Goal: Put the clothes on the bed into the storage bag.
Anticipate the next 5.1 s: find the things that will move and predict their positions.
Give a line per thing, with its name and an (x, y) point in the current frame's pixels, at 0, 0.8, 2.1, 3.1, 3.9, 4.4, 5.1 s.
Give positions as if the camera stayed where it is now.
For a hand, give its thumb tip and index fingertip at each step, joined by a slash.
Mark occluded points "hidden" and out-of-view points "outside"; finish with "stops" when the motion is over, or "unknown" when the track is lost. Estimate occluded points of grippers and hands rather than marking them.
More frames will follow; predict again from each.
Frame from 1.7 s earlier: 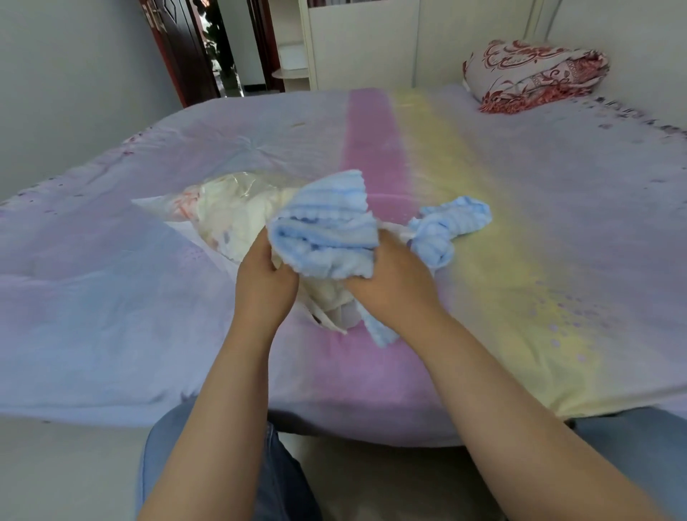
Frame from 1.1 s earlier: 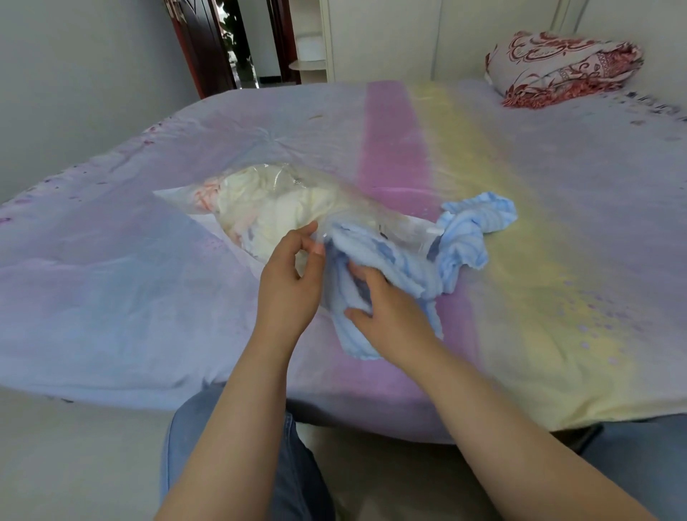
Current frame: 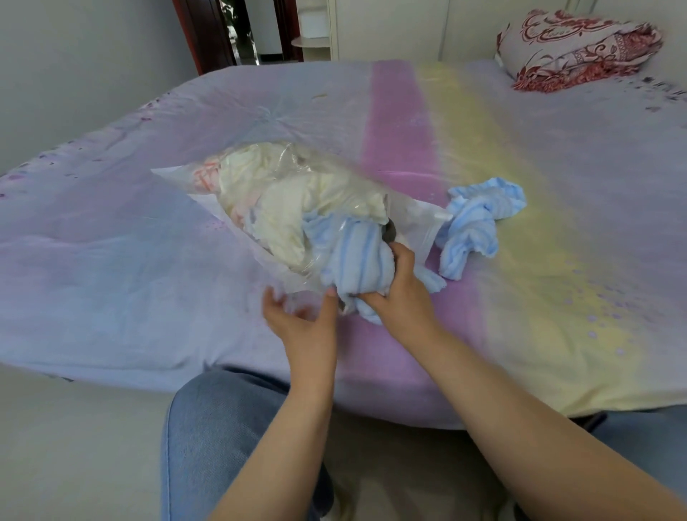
clear plastic storage bag: (301, 215) (290, 220) (259, 195) (299, 225) (294, 228) (287, 223) (263, 223)
light blue striped cloth: (356, 258) (298, 245) (251, 200) (274, 244) (274, 244) (274, 244) hidden
light blue striped cloth: (476, 220) (476, 220) (476, 220) (469, 224) (343, 339) (298, 245) (254, 223)
left hand: (330, 287)/(284, 282) (278, 305)/(306, 295) (249, 273)/(291, 305) (344, 298)/(365, 336) (317, 307)/(336, 302) (274, 304)/(296, 319) (266, 328)/(261, 368)
right hand: (351, 280)/(382, 247) (319, 284)/(285, 250) (265, 226)/(257, 206) (452, 250)/(453, 257) (352, 322)/(342, 312) (270, 260)/(257, 222) (257, 237)/(258, 222)

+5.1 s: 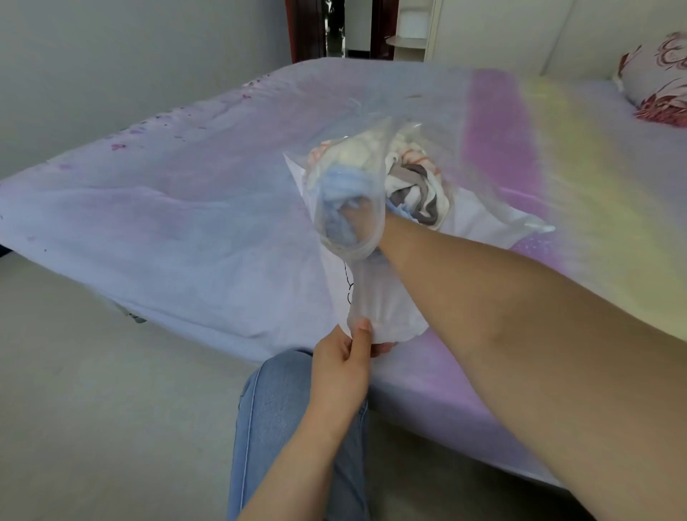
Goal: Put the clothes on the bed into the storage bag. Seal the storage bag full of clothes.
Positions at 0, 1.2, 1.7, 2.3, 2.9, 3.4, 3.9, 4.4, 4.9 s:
clear plastic storage bag: (384, 215) (403, 235) (393, 231) (401, 236) (397, 243) (393, 243) (382, 253) stops
left hand: (362, 322)/(358, 363) (312, 262)/(325, 252) (299, 277)/(320, 270) (301, 280)/(329, 266) (287, 297)/(310, 281) (284, 299)/(302, 277) (256, 304)/(275, 290) (444, 345)/(448, 355) (469, 352)/(473, 387)
right hand: (346, 227)/(348, 212) (386, 255)/(401, 260) (342, 277)/(342, 232) (467, 254)/(463, 267) (466, 319)/(412, 347) (524, 303)/(508, 304) (487, 341)/(482, 337) (491, 349)/(480, 342) (508, 357)/(501, 387)

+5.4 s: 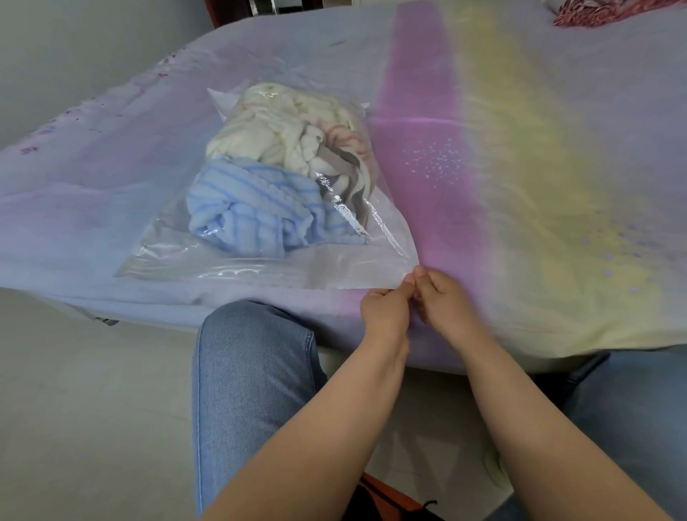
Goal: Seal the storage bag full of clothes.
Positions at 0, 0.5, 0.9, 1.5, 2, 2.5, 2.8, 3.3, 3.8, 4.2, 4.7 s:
clear plastic storage bag: (288, 191) (286, 190) (290, 191) (290, 192) (295, 191) (310, 185) (310, 188) (309, 182) (314, 178) (314, 176) (312, 171)
left hand: (412, 280)/(415, 292) (377, 281)/(376, 285) (365, 277)/(370, 290) (323, 275)/(321, 286) (323, 267)/(326, 282) (324, 270)/(327, 282) (295, 276)/(297, 283) (311, 272)/(316, 276) (310, 275)/(315, 281) (320, 275)/(323, 277) (397, 296)/(391, 274)
right hand: (415, 268)/(409, 293) (418, 267)/(415, 294) (390, 265)/(377, 287) (390, 263)/(383, 286) (348, 258)/(334, 270) (361, 254)/(361, 250) (366, 249)/(363, 252) (323, 259)/(314, 265) (350, 247)/(340, 259) (359, 243)/(351, 251) (437, 223)/(430, 246)

